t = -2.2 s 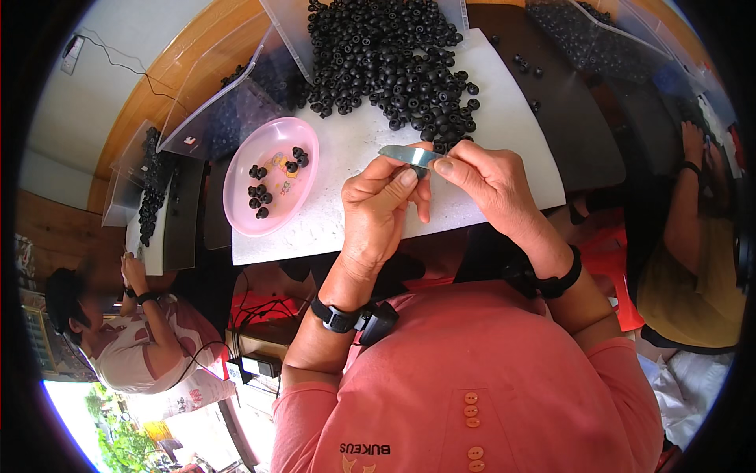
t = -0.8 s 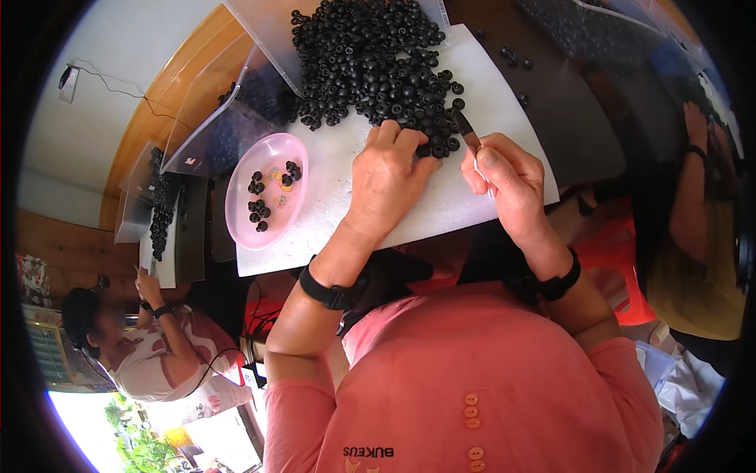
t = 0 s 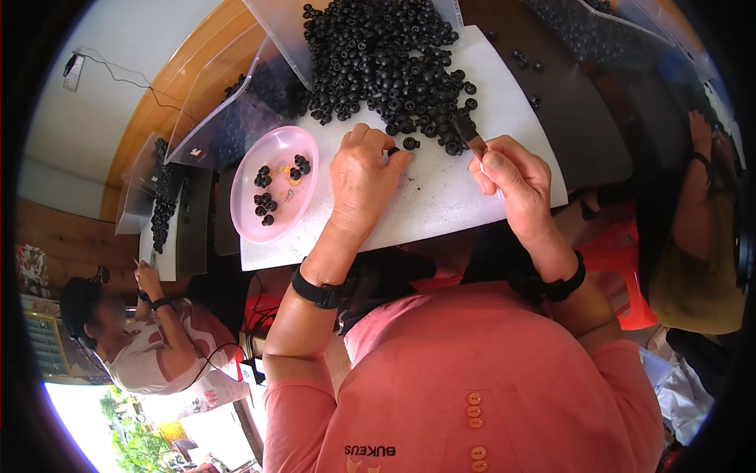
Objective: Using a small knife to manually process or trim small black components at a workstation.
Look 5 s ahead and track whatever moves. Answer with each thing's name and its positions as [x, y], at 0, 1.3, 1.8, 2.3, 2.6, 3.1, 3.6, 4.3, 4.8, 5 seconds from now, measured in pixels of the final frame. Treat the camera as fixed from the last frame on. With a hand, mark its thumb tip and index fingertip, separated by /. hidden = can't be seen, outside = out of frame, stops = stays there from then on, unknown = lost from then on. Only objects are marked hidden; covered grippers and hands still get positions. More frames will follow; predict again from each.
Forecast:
small steel knife: [478, 147] [428, 159] [427, 163] [427, 172] [442, 157] [433, 169] [457, 144] [452, 145] [437, 149] [432, 156]
small black ring component: [393, 151] [413, 170] [413, 173] [414, 170] [414, 168] [405, 177] [291, 163] [293, 175] stops
small black ring component: [410, 143] [410, 143] [410, 143] [410, 143] [410, 143] [410, 143] [410, 143] [396, 144] [403, 154] [408, 164]
left hand: [400, 159]/[390, 153] [402, 170]/[410, 164] [404, 173]/[414, 160] [405, 174]/[414, 157] [403, 170]/[411, 146] [398, 174]/[408, 152] [296, 165]/[294, 154] [395, 153]/[392, 147] [401, 164]/[398, 158] [399, 165]/[401, 157]
right hand: [487, 152]/[477, 170] [431, 161]/[455, 176] [432, 164]/[456, 178] [431, 172]/[461, 184] [444, 158]/[457, 176] [436, 170]/[454, 182] [468, 150]/[460, 164] [464, 152]/[462, 169] [443, 153]/[454, 168] [436, 158]/[453, 171]

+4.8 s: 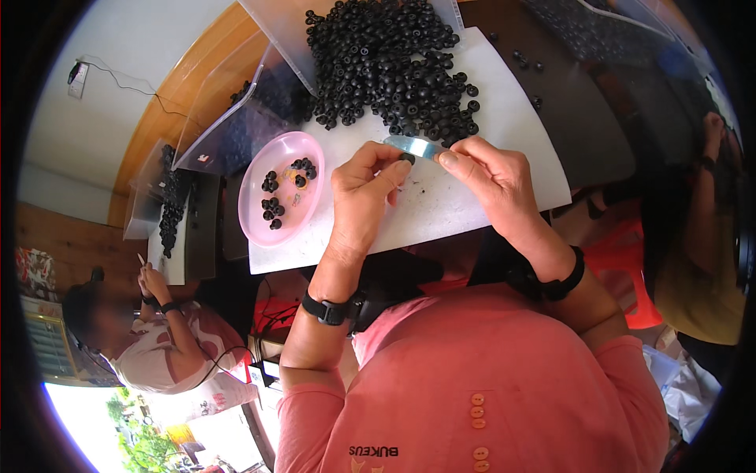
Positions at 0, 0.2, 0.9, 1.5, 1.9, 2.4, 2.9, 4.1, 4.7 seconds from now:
small steel knife: [439, 153] [434, 159] [433, 160] [431, 163] [432, 165] [428, 176] [435, 162] [523, 143] [513, 146]
small black ring component: [406, 158] [410, 168] [411, 172] [413, 173] [413, 176] [413, 176] [414, 176] hidden hidden
left hand: [405, 168]/[401, 162] [403, 169]/[404, 161] [402, 172]/[407, 163] [405, 175]/[413, 159] [410, 178]/[418, 151] [407, 179]/[415, 157] [409, 178]/[414, 147] [489, 129]/[481, 84] [435, 152]/[441, 125]
right hand: [445, 157]/[457, 171] [438, 161]/[456, 174] [437, 161]/[457, 176] [436, 165]/[455, 176] [436, 167]/[457, 178] [433, 174]/[457, 184] [441, 162]/[458, 176] [532, 141]/[502, 155] [527, 141]/[504, 168]

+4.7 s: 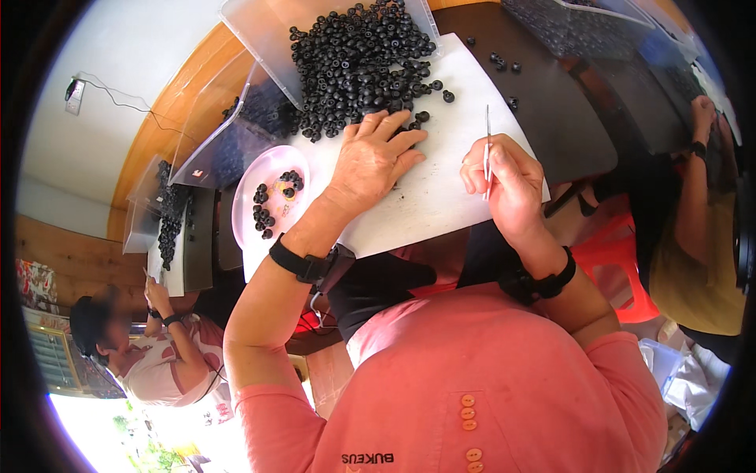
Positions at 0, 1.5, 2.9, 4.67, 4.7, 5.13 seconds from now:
small steel knife: [488, 148] [417, 163] [410, 176] [428, 157] [427, 158] [422, 160]
small black ring component: hidden [376, 186] [392, 189] [286, 226] stops
left hand: [417, 158]/[422, 132] [380, 196]/[378, 181] [383, 189]/[390, 184] [382, 196]/[376, 186] [396, 195]/[389, 185] [382, 191]/[388, 177]
right hand: [500, 142]/[480, 170] [423, 166]/[431, 169] [409, 174]/[436, 183] [433, 159]/[437, 172] [433, 159]/[437, 173] [427, 162]/[437, 173]

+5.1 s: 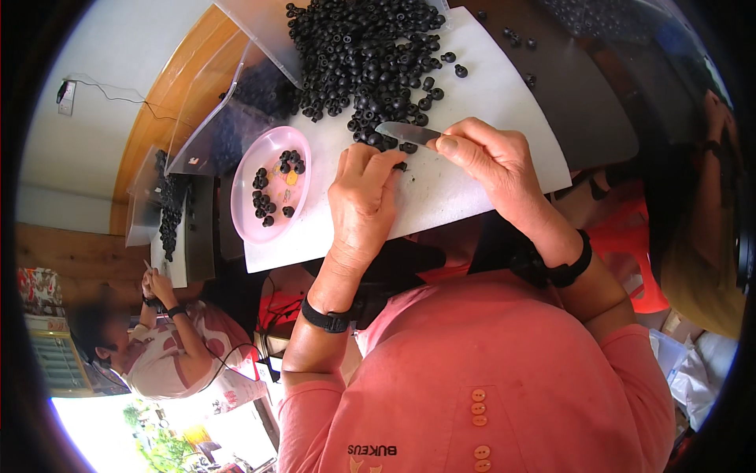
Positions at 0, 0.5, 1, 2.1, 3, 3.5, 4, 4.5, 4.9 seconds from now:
small steel knife: [433, 140] [431, 142] [429, 145] [427, 147] [424, 155] [424, 164] [426, 153] [428, 157] [445, 139]
small black ring component: [400, 166] [394, 167] [388, 169] [402, 165] [411, 169] [408, 168] [405, 166] [392, 169] [281, 182]
left hand: [389, 173]/[396, 158] [393, 166]/[384, 166] [384, 179]/[385, 162] [401, 172]/[403, 158] [403, 168]/[411, 147] [403, 167]/[411, 149] [395, 167]/[406, 147] [383, 170]/[391, 150] [299, 180]/[291, 166]
right hand: [440, 142]/[450, 154] [439, 145]/[449, 155] [436, 148]/[447, 156] [431, 150]/[447, 159] [427, 155]/[451, 165] [428, 162]/[455, 171] [432, 154]/[442, 158] [432, 159]/[446, 166] [451, 146]/[456, 160]

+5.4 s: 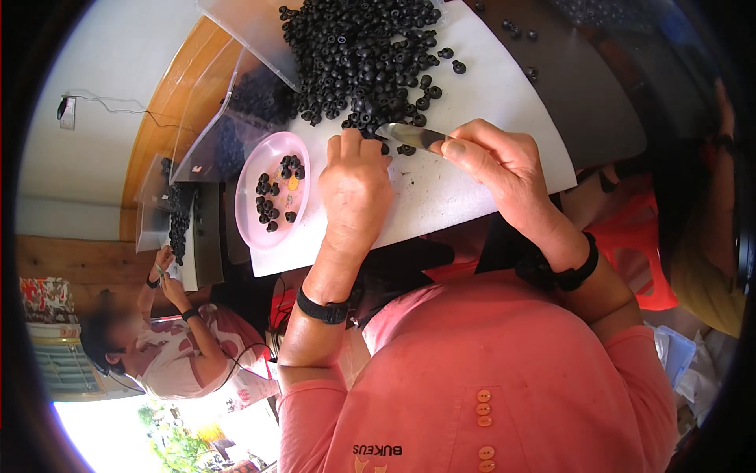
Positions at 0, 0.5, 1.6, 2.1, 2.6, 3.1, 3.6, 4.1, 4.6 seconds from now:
small steel knife: [436, 142] [425, 153] [445, 157] [447, 156] [438, 156] [445, 156] [443, 156] [439, 152] [432, 156]
small black ring component: [384, 148] [397, 168] hidden hidden [394, 184] [362, 199] [362, 183] [370, 171] [403, 175]
left hand: [383, 161]/[378, 156] [389, 169]/[390, 160] [456, 267]/[454, 258] [445, 280]/[444, 275] [406, 188]/[401, 168] [371, 201]/[365, 189] [366, 182]/[366, 170] [368, 171]/[366, 155] [400, 168]/[405, 163]
right hand: [446, 146]/[453, 160] [430, 156]/[449, 164] [448, 166]/[461, 169] [451, 160]/[460, 171] [445, 161]/[458, 170] [450, 160]/[463, 172] [449, 159]/[457, 167] [445, 157]/[462, 169] [437, 161]/[465, 175]

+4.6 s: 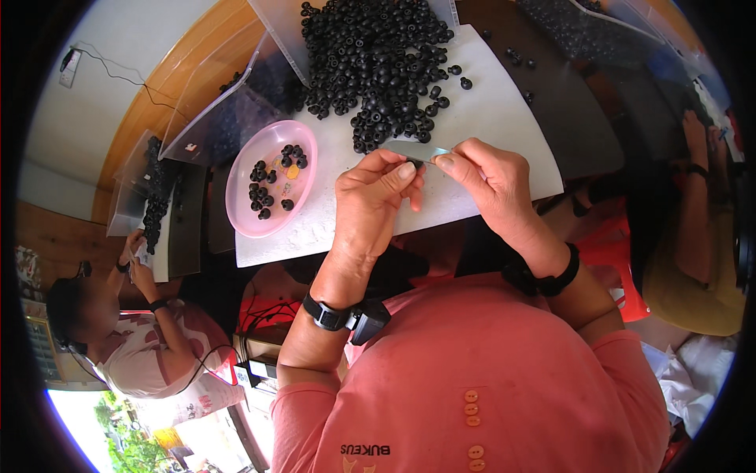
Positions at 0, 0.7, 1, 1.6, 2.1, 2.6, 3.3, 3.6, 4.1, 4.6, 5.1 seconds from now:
small steel knife: [436, 154] [432, 153] [432, 155] [431, 159] [446, 146] [457, 141] [438, 149] [434, 153] [433, 150] [432, 153] [431, 158]
small black ring component: [415, 163] [412, 163] [412, 164] [413, 167] [368, 155] hidden hidden hidden hidden hidden hidden
small black ring component: [414, 149] [414, 149] [414, 149] [414, 149] [414, 149] [414, 149] [401, 152] [409, 160] [408, 160] [408, 164] [408, 166]
left hand: [406, 162]/[410, 158] [402, 163]/[407, 155] [405, 163]/[415, 146] [405, 165]/[415, 145] [365, 161]/[369, 139] [345, 167]/[342, 153] [400, 161]/[394, 154] [406, 160]/[407, 153] [400, 164]/[405, 152] [400, 165]/[404, 157] [404, 167]/[409, 142]
right hand: [442, 157]/[463, 174] [438, 156]/[460, 172] [436, 156]/[462, 173] [437, 157]/[467, 176] [451, 148]/[466, 170] [465, 142]/[467, 166] [445, 151]/[464, 169] [438, 153]/[463, 173] [437, 151]/[462, 170] [437, 155]/[461, 170] [435, 158]/[467, 175]

